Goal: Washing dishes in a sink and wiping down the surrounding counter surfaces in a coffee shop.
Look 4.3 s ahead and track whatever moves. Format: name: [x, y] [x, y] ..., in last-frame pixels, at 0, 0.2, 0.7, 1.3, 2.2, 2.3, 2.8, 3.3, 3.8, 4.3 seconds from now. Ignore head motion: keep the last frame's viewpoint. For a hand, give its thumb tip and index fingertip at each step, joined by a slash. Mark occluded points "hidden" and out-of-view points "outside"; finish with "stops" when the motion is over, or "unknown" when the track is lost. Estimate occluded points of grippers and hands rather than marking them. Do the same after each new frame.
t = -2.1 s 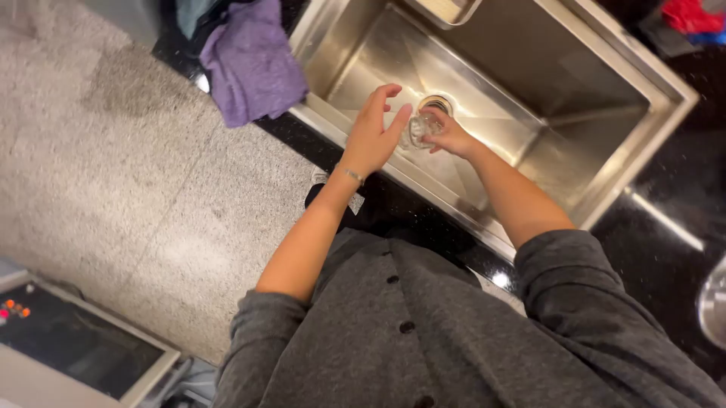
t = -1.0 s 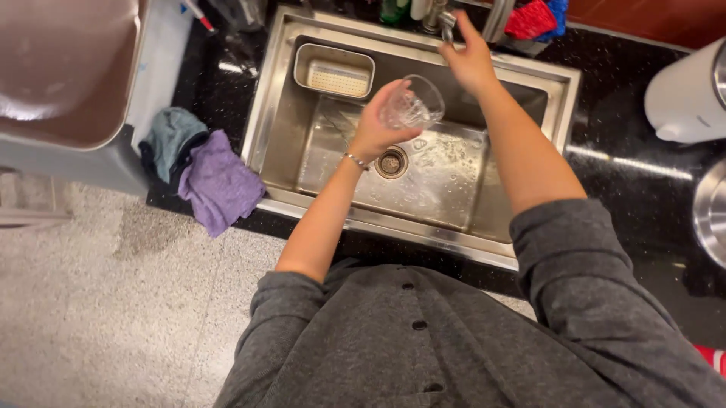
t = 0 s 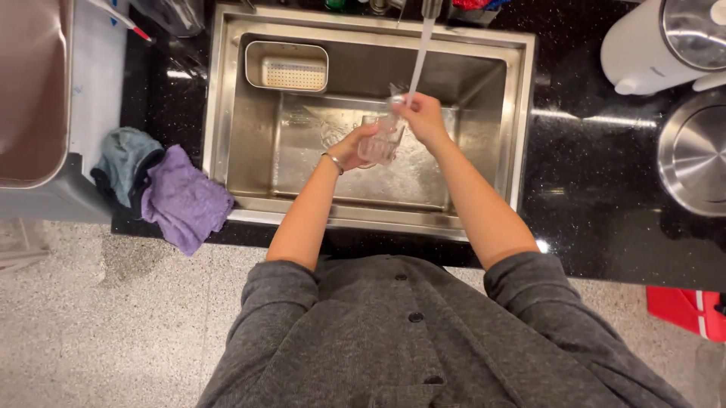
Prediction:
small clear glass: [380, 141] [369, 140] [405, 122] [391, 159] [392, 159] [400, 156] [404, 151] [398, 144] [409, 147] [411, 146]
small metal spoon: [397, 103] [385, 102] [402, 97] [406, 110] [412, 135] [420, 133] [420, 129] [420, 125] hidden hidden
red scrubbing sponge: [471, 3] [471, 3] outside outside [398, 164] [405, 160] [403, 154] [410, 152] [417, 151] [428, 145]
left hand: [377, 126]/[396, 126] [365, 121]/[387, 123] [415, 142]/[406, 108] [411, 142]/[399, 156] [402, 185]/[401, 150] [405, 186]/[409, 152] [405, 176]/[411, 145] [395, 173]/[407, 148] [392, 160]/[405, 127] [395, 158]/[407, 123]
right hand: [398, 105]/[398, 105] [384, 101]/[386, 100] [459, 10]/outside outside [402, 144]/[387, 155] [413, 130]/[387, 151] [413, 144]/[393, 142] [396, 172]/[388, 164] [427, 138]/[403, 135] [416, 139]/[416, 136]

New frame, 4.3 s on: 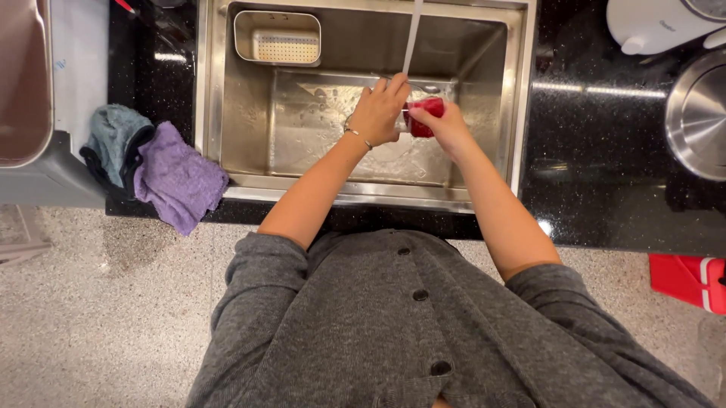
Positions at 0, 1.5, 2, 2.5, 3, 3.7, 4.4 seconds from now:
small clear glass: [410, 118] [404, 113] [417, 122] [411, 122] [402, 116] [392, 86] [374, 74]
small metal spoon: hidden hidden hidden hidden [392, 74] [361, 84] [344, 51]
red scrubbing sponge: [427, 116] [414, 129] [427, 127] [419, 125] [411, 119] outside outside
left hand: [393, 132]/[404, 93] [401, 90]/[412, 115] [409, 92]/[417, 119] [407, 91]/[406, 125] [404, 119]/[391, 100] [370, 74]/[387, 87] [378, 75]/[356, 60]
right hand: [414, 111]/[414, 107] [409, 138]/[412, 126] [425, 121]/[423, 118] [413, 122]/[411, 116] [423, 96]/[406, 103] outside [383, 50]/[367, 61]

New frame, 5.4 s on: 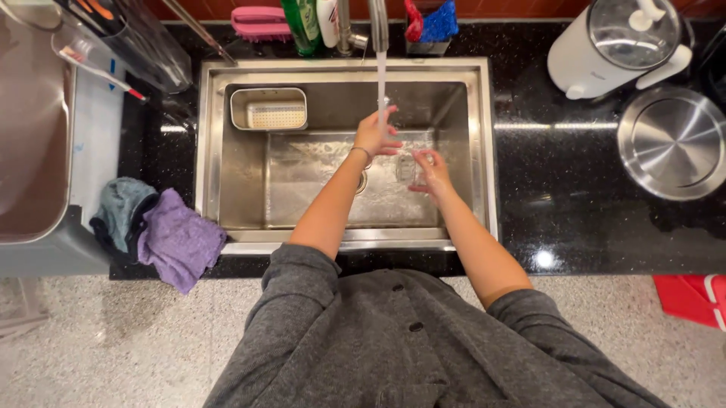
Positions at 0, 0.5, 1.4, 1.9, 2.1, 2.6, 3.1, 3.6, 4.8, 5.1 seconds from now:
small clear glass: [412, 169] [411, 171] [376, 141] [379, 132] [401, 133] [367, 131] [385, 127] [376, 131] [397, 136] [421, 154]
small metal spoon: [385, 108] [389, 124] [360, 145] hidden hidden hidden [356, 109] hidden [368, 127] [396, 115]
left hand: [386, 111]/[393, 108] [388, 130]/[395, 131] [354, 146]/[364, 140] [374, 112]/[374, 123] [406, 123]/[387, 116] [365, 118]/[361, 123] [393, 117]/[381, 109] [362, 108]/[375, 132] [360, 126]/[361, 136] [405, 112]/[406, 121]
right hand: [414, 155]/[419, 154] [409, 157]/[417, 154] [370, 134]/[378, 120] [389, 117]/[392, 110] [416, 120]/[408, 123] [366, 115]/[364, 129] [402, 102]/[387, 114] [371, 124]/[370, 133] [417, 117]/[405, 117] [441, 143]/[420, 154]

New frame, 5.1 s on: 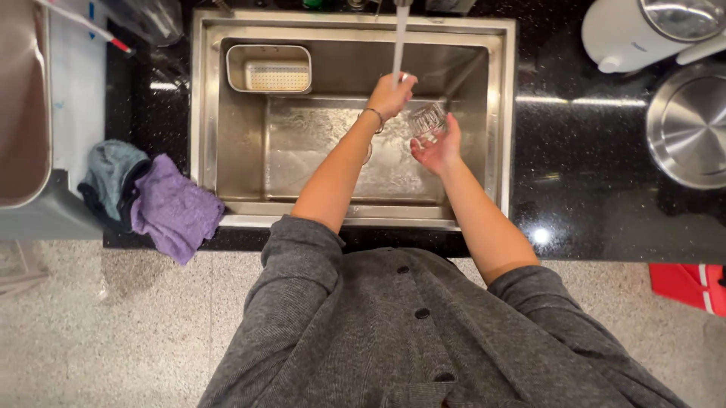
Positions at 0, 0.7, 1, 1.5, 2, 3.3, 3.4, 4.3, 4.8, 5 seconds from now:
small clear glass: [428, 124] [368, 87] [363, 91] [420, 105] [387, 97] [362, 103] [370, 89] [395, 109] [402, 141] [422, 153]
small metal spoon: [404, 78] [330, 98] [341, 116] [412, 69] [354, 86] [339, 100] [339, 106] [383, 59] [377, 54] [376, 49]
left hand: [414, 76]/[414, 86] [295, 92]/[344, 89] [304, 94]/[350, 96] [431, 85]/[412, 77] [370, 84]/[371, 86] [333, 107]/[338, 109] [332, 106]/[338, 107] [382, 33]/[389, 33] [376, 18]/[380, 33] [371, 12]/[377, 18]
right hand: [450, 112]/[426, 123] [356, 85]/[366, 54] [354, 98]/[364, 58] [443, 93]/[429, 83] [392, 82]/[385, 87] [357, 119]/[349, 82] [361, 100]/[363, 66] [382, 129]/[393, 83] [404, 123]/[398, 128] [408, 173]/[429, 126]

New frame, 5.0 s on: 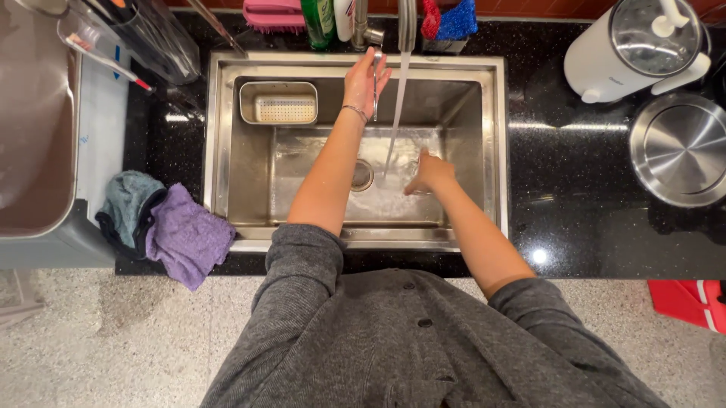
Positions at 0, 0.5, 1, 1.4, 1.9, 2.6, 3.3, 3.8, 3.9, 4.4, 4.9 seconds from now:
small clear glass: [421, 176] [419, 146] [404, 133] [378, 155] [316, 146] [22, 153] outside outside stops
small metal spoon: [375, 82] [366, 110] [330, 142] [300, 152] [165, 201] outside outside outside outside outside outside
left hand: [371, 50]/[376, 55] [366, 92]/[367, 95] [343, 144]/[348, 130] [310, 147]/[310, 144] [201, 174]/[211, 182] outside outside outside outside outside outside
right hand: [407, 195]/[426, 150] [437, 134]/[416, 136] [424, 123]/[399, 125] [365, 167]/[366, 147] [320, 146]/[304, 140] outside outside outside outside outside outside

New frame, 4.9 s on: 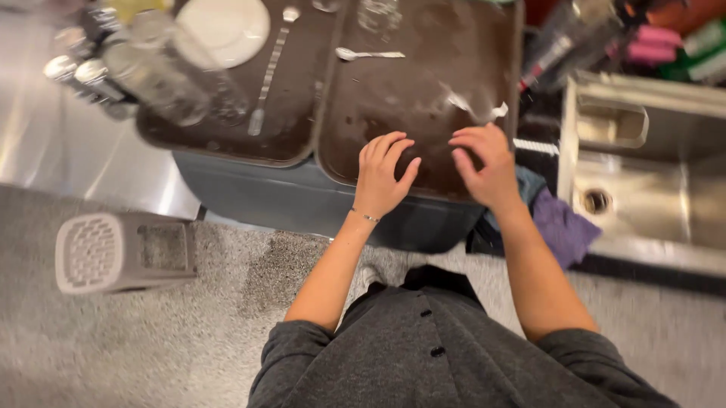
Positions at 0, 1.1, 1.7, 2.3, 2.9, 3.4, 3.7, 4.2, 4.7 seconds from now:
purple cloth: [564, 228] outside outside outside outside outside stops
grey-blue cloth with dark edge: [525, 187] [517, 195] [651, 250] outside outside outside stops
left hand: [416, 162]/[410, 143] [573, 207]/[555, 173] [696, 291]/[714, 256] outside outside outside outside outside outside
right hand: [451, 158]/[452, 149] [710, 291]/outside [695, 297]/[723, 267] outside outside outside outside outside outside

